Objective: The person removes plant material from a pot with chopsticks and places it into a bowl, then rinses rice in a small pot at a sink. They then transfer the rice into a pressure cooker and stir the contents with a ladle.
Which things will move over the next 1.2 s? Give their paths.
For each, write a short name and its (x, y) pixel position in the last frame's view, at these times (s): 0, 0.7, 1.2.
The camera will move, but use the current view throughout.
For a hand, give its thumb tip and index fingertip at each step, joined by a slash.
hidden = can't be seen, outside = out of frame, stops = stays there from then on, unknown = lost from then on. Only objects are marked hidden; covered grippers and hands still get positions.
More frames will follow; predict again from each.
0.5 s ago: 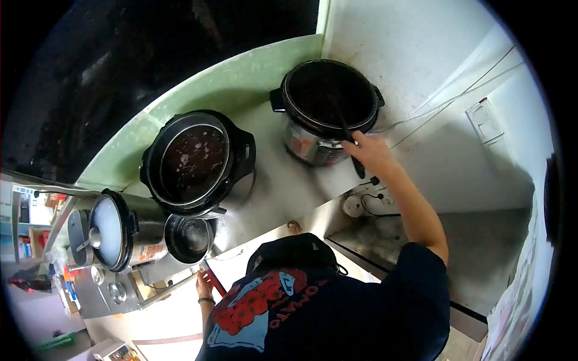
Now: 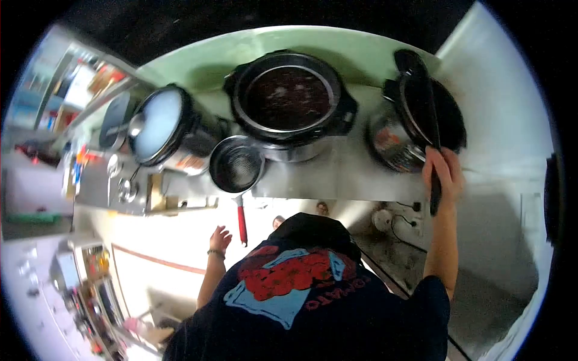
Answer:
black ladle: (431, 125) (245, 174) (245, 174)
left hand: (217, 225)/(224, 227) (220, 164)/(220, 160) (237, 217)/(234, 219)
right hand: (429, 158)/(427, 152) (339, 145)/(333, 145) (360, 104)/(351, 110)

